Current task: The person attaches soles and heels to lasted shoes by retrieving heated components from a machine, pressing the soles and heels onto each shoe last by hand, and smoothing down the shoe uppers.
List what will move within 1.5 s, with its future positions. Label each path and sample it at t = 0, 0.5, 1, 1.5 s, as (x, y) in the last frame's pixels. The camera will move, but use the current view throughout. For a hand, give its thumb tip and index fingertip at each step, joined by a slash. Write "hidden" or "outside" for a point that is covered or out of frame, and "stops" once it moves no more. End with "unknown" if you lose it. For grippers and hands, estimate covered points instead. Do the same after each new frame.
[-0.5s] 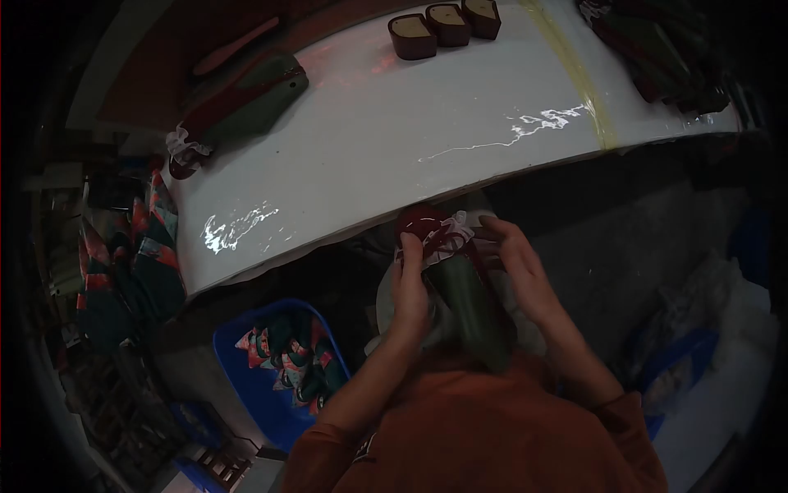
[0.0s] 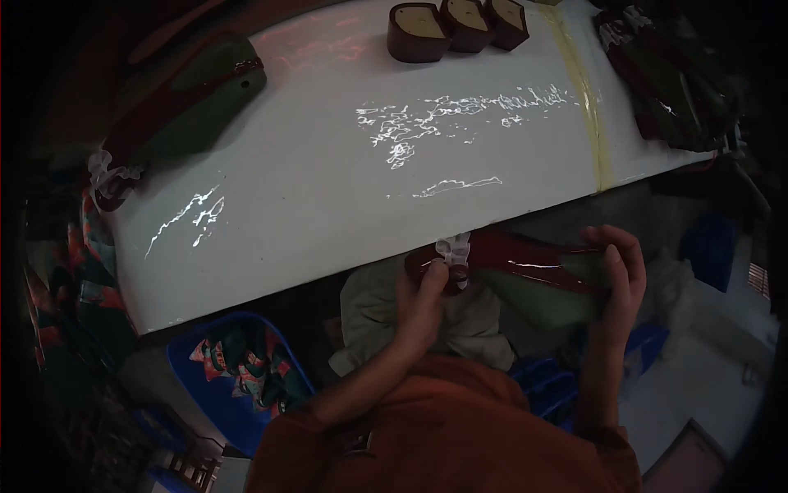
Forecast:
red shoe on green last with white bow: (523, 276) (530, 278) (468, 292) (443, 375)
left hand: (433, 265)/(440, 248) (428, 275)/(444, 269) (375, 303)/(379, 281) (373, 443)/(372, 351)
right hand: (609, 247)/(603, 231) (571, 168)/(569, 139) (548, 252)/(542, 215) (545, 271)/(489, 272)

